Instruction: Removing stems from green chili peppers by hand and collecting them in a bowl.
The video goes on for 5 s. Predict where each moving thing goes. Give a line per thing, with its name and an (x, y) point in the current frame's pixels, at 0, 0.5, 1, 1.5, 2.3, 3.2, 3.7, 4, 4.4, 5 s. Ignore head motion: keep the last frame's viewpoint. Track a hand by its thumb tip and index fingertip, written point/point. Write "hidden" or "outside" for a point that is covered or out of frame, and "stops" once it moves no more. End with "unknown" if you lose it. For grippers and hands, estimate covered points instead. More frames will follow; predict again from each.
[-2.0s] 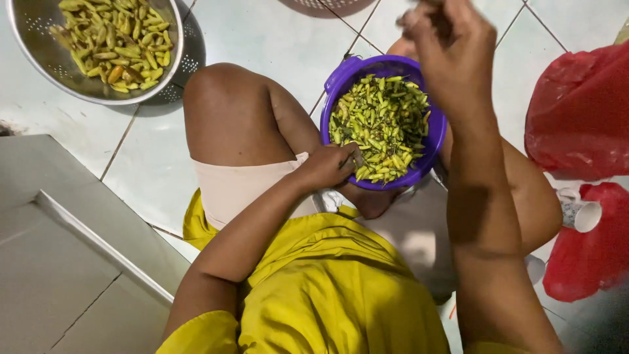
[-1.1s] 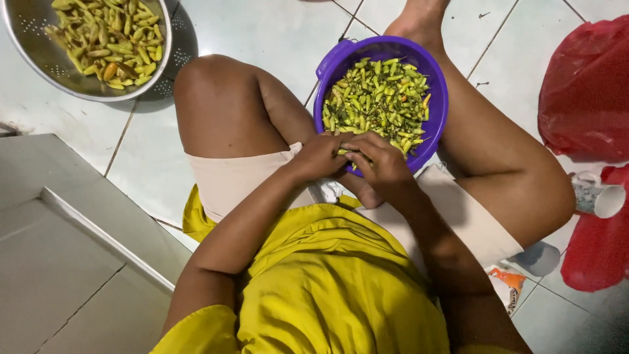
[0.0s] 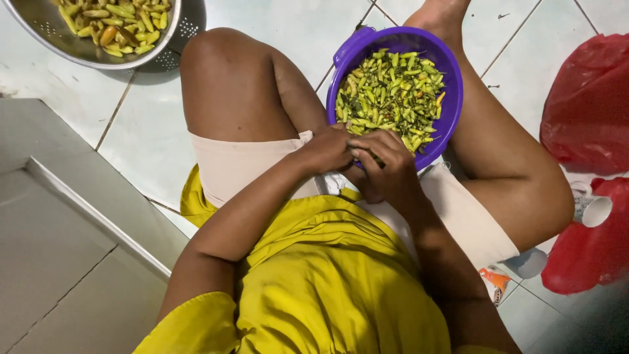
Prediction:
small green chili pepper: hidden hidden hidden hidden hidden hidden (377, 143) (377, 147) (366, 158) (356, 158)
left hand: (353, 157)/(351, 156) (355, 155)/(360, 154) (354, 157)/(362, 154) (355, 157)/(367, 149) (352, 157)/(354, 159) (356, 152)/(355, 160) (355, 152)/(361, 155) (355, 154)/(360, 152) (353, 155)/(357, 153) (353, 158)/(355, 161)
right hand: (352, 151)/(350, 142) (417, 119)/(430, 90) (368, 103)/(379, 105) (395, 125)/(399, 119) (373, 142)/(369, 141) (370, 108)/(373, 100) (384, 146)/(382, 139) (366, 149)/(367, 141) (363, 154)/(364, 145) (371, 154)/(368, 149)

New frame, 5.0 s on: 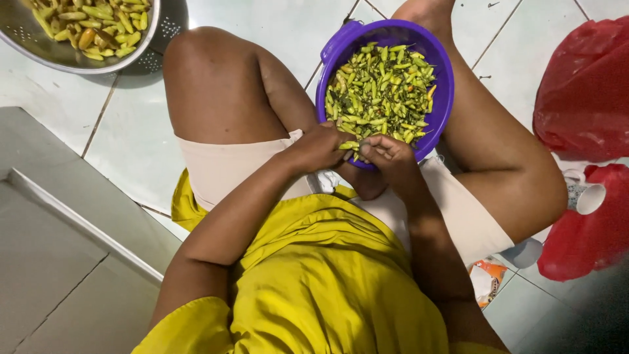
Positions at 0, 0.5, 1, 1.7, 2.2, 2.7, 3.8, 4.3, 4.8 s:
curved light green chili pepper: hidden hidden hidden (410, 125) (366, 139) hidden hidden hidden hidden
left hand: (345, 155)/(347, 157) (345, 154)/(345, 159) (346, 151)/(349, 154) (345, 151)/(344, 157) (346, 154)/(351, 146) (348, 145)/(355, 143) (350, 147)/(353, 144) (348, 149)/(354, 139) (346, 149)/(353, 136)
right hand: (363, 151)/(361, 146) (365, 147)/(358, 143) (411, 126)/(415, 115) (410, 126)/(408, 108) (351, 150)/(352, 137) unknown

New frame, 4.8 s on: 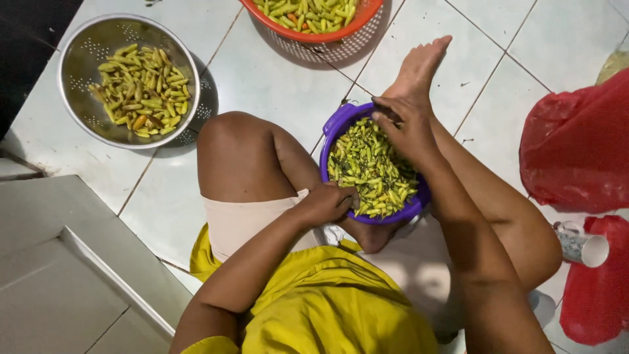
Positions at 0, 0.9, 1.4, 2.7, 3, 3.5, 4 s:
left hand: (351, 206)/(358, 195) (350, 203)/(356, 198) (356, 203)/(360, 199) (351, 199)/(357, 189) (352, 202)/(357, 194) (349, 202)/(347, 207) (351, 201)/(354, 201)
right hand: (376, 122)/(374, 104) (365, 69)/(360, 66) (415, 132)/(415, 122) (369, 193)/(369, 183) (360, 197)/(361, 190) (369, 194)/(369, 185) (402, 164)/(407, 160)

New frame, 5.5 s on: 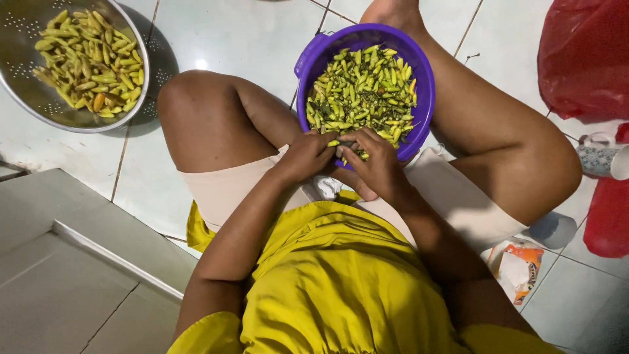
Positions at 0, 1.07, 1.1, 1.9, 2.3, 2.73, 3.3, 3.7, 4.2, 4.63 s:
light green chili pepper: hidden (393, 110) (393, 111) (360, 146) (350, 151) outside hidden hidden hidden hidden
small green chili pepper: hidden hidden hidden hidden hidden hidden hidden (353, 128) (346, 1) hidden
left hand: (334, 152)/(342, 139) (333, 152)/(342, 140) (333, 152)/(342, 140) (333, 151)/(340, 142) (335, 154)/(331, 154) (327, 148)/(339, 143) (335, 153)/(342, 143) (334, 147)/(341, 139) (334, 147)/(341, 149) (335, 150)/(337, 149)
right hand: (342, 150)/(340, 140) (395, 120)/(393, 99) (395, 121)/(392, 100) (339, 154)/(335, 140) (332, 157)/(327, 142) outside (352, 135)/(344, 112) (361, 131)/(355, 114) (360, 28)/(358, 9) (382, 77)/(376, 67)

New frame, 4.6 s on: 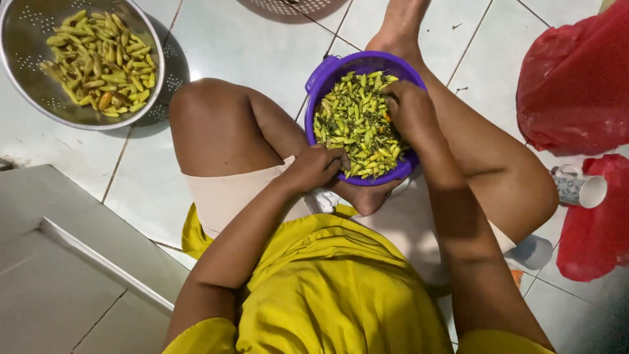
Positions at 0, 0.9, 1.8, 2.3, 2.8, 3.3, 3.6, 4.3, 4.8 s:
pale green chili pepper: hidden (345, 155) (335, 162) (334, 161) (334, 161) (333, 159) (334, 163) (335, 158) hidden
left hand: (339, 165)/(341, 164) (338, 163)/(344, 154) (334, 169)/(339, 165) (336, 167)/(342, 162) (335, 168)/(343, 156) (332, 165)/(342, 148) (331, 168)/(341, 153) (334, 167)/(341, 151) (329, 166)/(335, 167)
right hand: (388, 101)/(383, 92) (352, 159)/(351, 150) (338, 162)/(338, 155) (374, 107)/(378, 102) (371, 129)/(376, 122) (341, 159)/(346, 153) (338, 168)/(340, 162) (339, 158)/(337, 148) (367, 86)/(363, 76)

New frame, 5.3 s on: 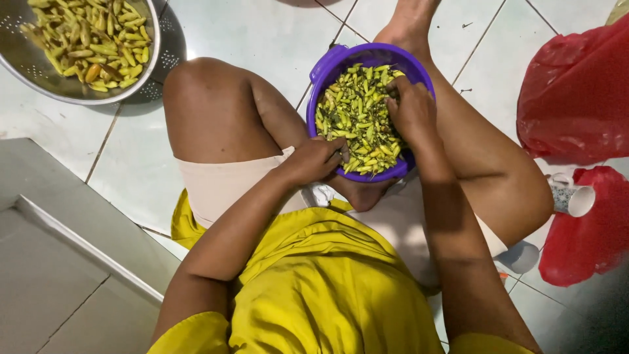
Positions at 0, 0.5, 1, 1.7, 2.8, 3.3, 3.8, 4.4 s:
plump green chili pepper: hidden hidden (360, 149) (341, 153) stops
thin green chili pepper: hidden hidden hidden hidden hidden hidden (389, 143) (355, 160)
right hand: (389, 103)/(391, 91) (388, 112)/(388, 99) (373, 152)/(377, 140) (350, 152)/(352, 148) (391, 119)/(393, 105) (395, 103)/(400, 90) (386, 151)/(386, 138) (353, 169)/(350, 153)

